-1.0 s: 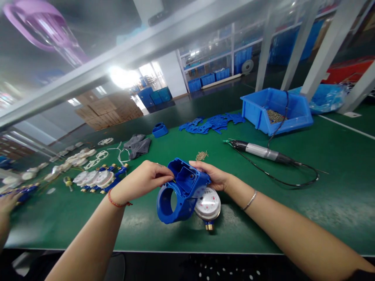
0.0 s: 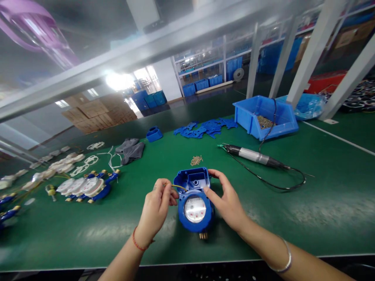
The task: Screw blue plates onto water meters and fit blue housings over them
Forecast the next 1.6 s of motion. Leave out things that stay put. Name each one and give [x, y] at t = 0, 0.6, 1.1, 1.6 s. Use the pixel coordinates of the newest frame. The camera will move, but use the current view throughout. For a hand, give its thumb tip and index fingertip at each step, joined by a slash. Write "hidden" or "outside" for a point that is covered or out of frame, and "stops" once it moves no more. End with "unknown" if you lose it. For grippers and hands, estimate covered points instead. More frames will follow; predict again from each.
left hand: [172, 184]/[171, 189] [189, 189]/[182, 179] [192, 190]/[186, 178] [190, 190]/[185, 180]
right hand: [205, 185]/[208, 171] [204, 179]/[206, 170] [209, 184]/[213, 173] [209, 183]/[217, 176]

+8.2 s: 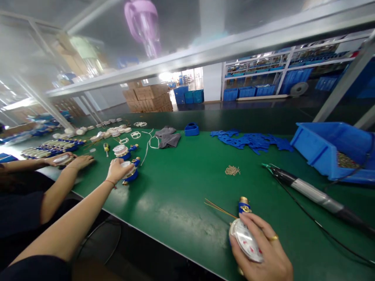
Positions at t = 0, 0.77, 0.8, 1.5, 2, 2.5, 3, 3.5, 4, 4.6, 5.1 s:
water meter with white dial: [247, 240] [296, 240] [297, 239] [298, 237] [309, 245] stops
water meter with white dial: [125, 166] [222, 211] [223, 211] [218, 212] stops
flat blue plate: hidden hidden hidden hidden hidden [245, 143] [223, 184] [221, 193] stops
left hand: [132, 164]/[126, 164] [235, 214]/[227, 200] [235, 215]/[227, 200] [205, 196]/[206, 175] [200, 169]/[201, 162] [204, 174]/[211, 172] [204, 173]/[207, 179] [218, 193]/[217, 187] [217, 194]/[219, 186] stops
right hand: [234, 235]/[239, 217] [284, 236]/[286, 217] [284, 234]/[287, 215] [287, 237]/[286, 210] [250, 150]/[251, 141] [241, 146]/[240, 140] [228, 194]/[223, 174] [227, 205]/[219, 185] [233, 206]/[221, 185] [231, 211]/[223, 188] [230, 213]/[222, 189]

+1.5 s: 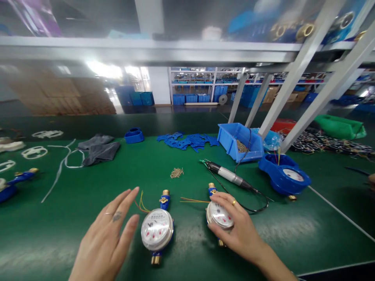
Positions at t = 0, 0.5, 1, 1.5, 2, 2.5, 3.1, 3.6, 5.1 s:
flat blue plate: hidden hidden [189, 143] [165, 189] [164, 200] stops
electric screwdriver: [229, 176] [229, 176] [229, 176] [229, 176] [229, 176] [229, 176] [229, 176] [229, 176] [242, 146]
left hand: [137, 213]/[139, 188] [141, 180]/[142, 170] [145, 184]/[152, 180] [144, 183]/[150, 189] [160, 201]/[161, 194] [159, 202]/[163, 192] [159, 200]/[164, 191] stops
right hand: [212, 220]/[211, 197] [190, 149]/[191, 141] [186, 146]/[185, 140] [169, 198]/[165, 179] [170, 210]/[162, 191] [176, 209]/[165, 190] [174, 215]/[167, 193] [173, 217]/[167, 193] [231, 152]/[240, 133]

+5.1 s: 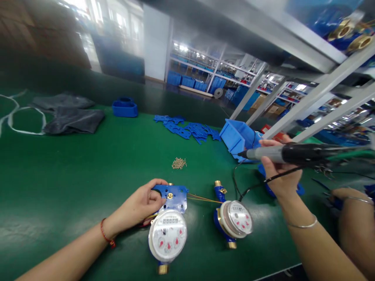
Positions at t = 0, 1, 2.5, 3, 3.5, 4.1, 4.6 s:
electric screwdriver: [281, 154] [215, 133] [188, 179] hidden hidden [153, 176] [152, 174]
right hand: [260, 156]/[276, 138] [215, 138]/[219, 133] [217, 173]/[225, 173] unknown

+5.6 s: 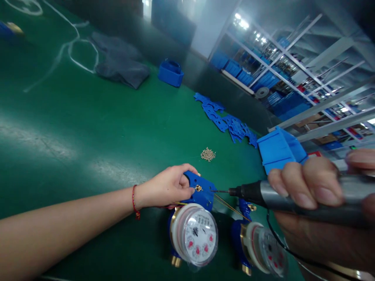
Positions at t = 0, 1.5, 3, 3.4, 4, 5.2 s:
left hand: [196, 194]/[198, 180] [202, 195]/[195, 177] [229, 208]/[228, 207] [212, 182]/[219, 156] outside/[226, 255] [214, 280]/[220, 254]

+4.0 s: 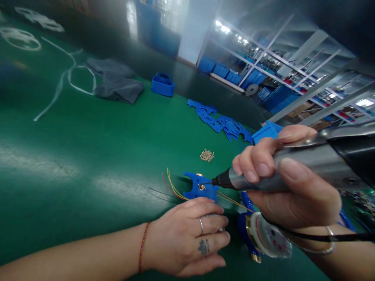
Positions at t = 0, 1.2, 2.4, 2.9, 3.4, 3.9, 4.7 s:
water meter with white dial: [208, 230] [207, 234] [208, 234] [205, 231] [202, 230] [204, 217] [204, 217]
electric screwdriver: [308, 162] [276, 159] [268, 153] [322, 150] hidden outside outside
left hand: [226, 268]/[231, 241] [224, 263]/[227, 240] [224, 260]/[228, 239] [224, 261]/[232, 245] [229, 258]/[244, 245] [211, 146]/[209, 144] [240, 145]/[234, 146]
right hand: [280, 162]/[295, 141] [248, 159]/[259, 135] [239, 153]/[252, 140] [240, 177]/[243, 145] unknown

